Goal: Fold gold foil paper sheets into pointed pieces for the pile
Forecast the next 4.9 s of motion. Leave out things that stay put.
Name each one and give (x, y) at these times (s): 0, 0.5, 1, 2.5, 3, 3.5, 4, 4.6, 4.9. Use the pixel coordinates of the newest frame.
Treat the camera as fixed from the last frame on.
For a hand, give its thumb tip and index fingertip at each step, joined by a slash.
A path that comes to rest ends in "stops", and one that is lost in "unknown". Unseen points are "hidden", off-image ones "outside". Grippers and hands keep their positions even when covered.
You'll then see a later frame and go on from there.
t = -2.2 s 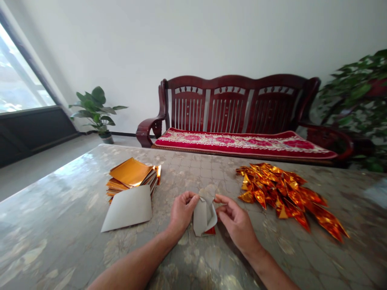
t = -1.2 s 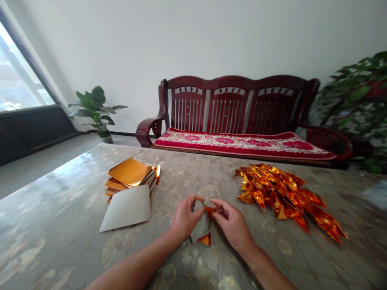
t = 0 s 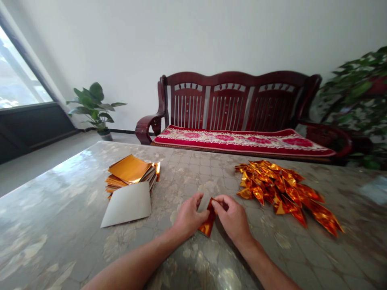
gold foil paper piece: (206, 216) (205, 218) (207, 223) (207, 222) (207, 224) (207, 223) (207, 222) (208, 223) (210, 223)
right hand: (215, 200)/(214, 204) (213, 204)/(211, 205) (214, 203)/(213, 207) (216, 207)/(213, 208) (216, 207)/(212, 209) (213, 206)/(210, 209) (211, 207)/(210, 211) (216, 210)/(210, 206) (219, 210)/(213, 208)

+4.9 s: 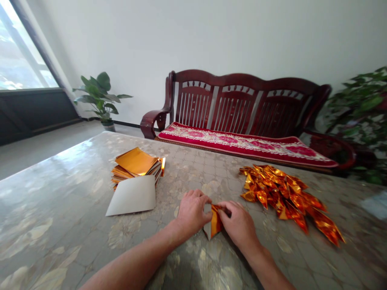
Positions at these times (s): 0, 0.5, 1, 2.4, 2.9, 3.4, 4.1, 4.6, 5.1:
left hand: (209, 211)/(211, 203) (211, 211)/(211, 204) (211, 212)/(212, 206) (213, 217)/(209, 218) (210, 218)/(208, 216) (210, 220)/(207, 217) (211, 221)/(208, 218) (215, 220)/(208, 218) (210, 216)/(212, 211)
right hand: (222, 210)/(217, 207) (220, 208)/(217, 211) (218, 211)/(215, 212) (228, 220)/(214, 220) (224, 216)/(218, 221) (221, 210)/(213, 211) (228, 209)/(214, 204) (228, 224)/(219, 225) (215, 224)/(218, 221)

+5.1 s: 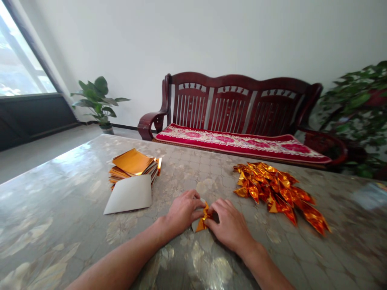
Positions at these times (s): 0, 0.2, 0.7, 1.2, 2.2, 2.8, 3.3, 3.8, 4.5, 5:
gold foil paper piece: (202, 217) (201, 216) (203, 218) (204, 217) (207, 214) (211, 214) (211, 216) (210, 214) (207, 211) (207, 211)
left hand: (204, 211)/(206, 207) (195, 200)/(201, 195) (198, 211)/(203, 212) (201, 213)/(204, 206) (205, 211)/(207, 211) (211, 211)/(211, 214) (212, 209)/(211, 217) (210, 208)/(209, 216) (207, 202)/(207, 208) (209, 203)/(209, 210)
right hand: (209, 219)/(211, 216) (209, 218)/(211, 216) (209, 218)/(210, 216) (210, 218)/(210, 203) (213, 217)/(211, 197) (217, 205)/(216, 208) (217, 205)/(215, 210) (216, 201)/(214, 208) (215, 202)/(211, 202) (213, 202)/(210, 206)

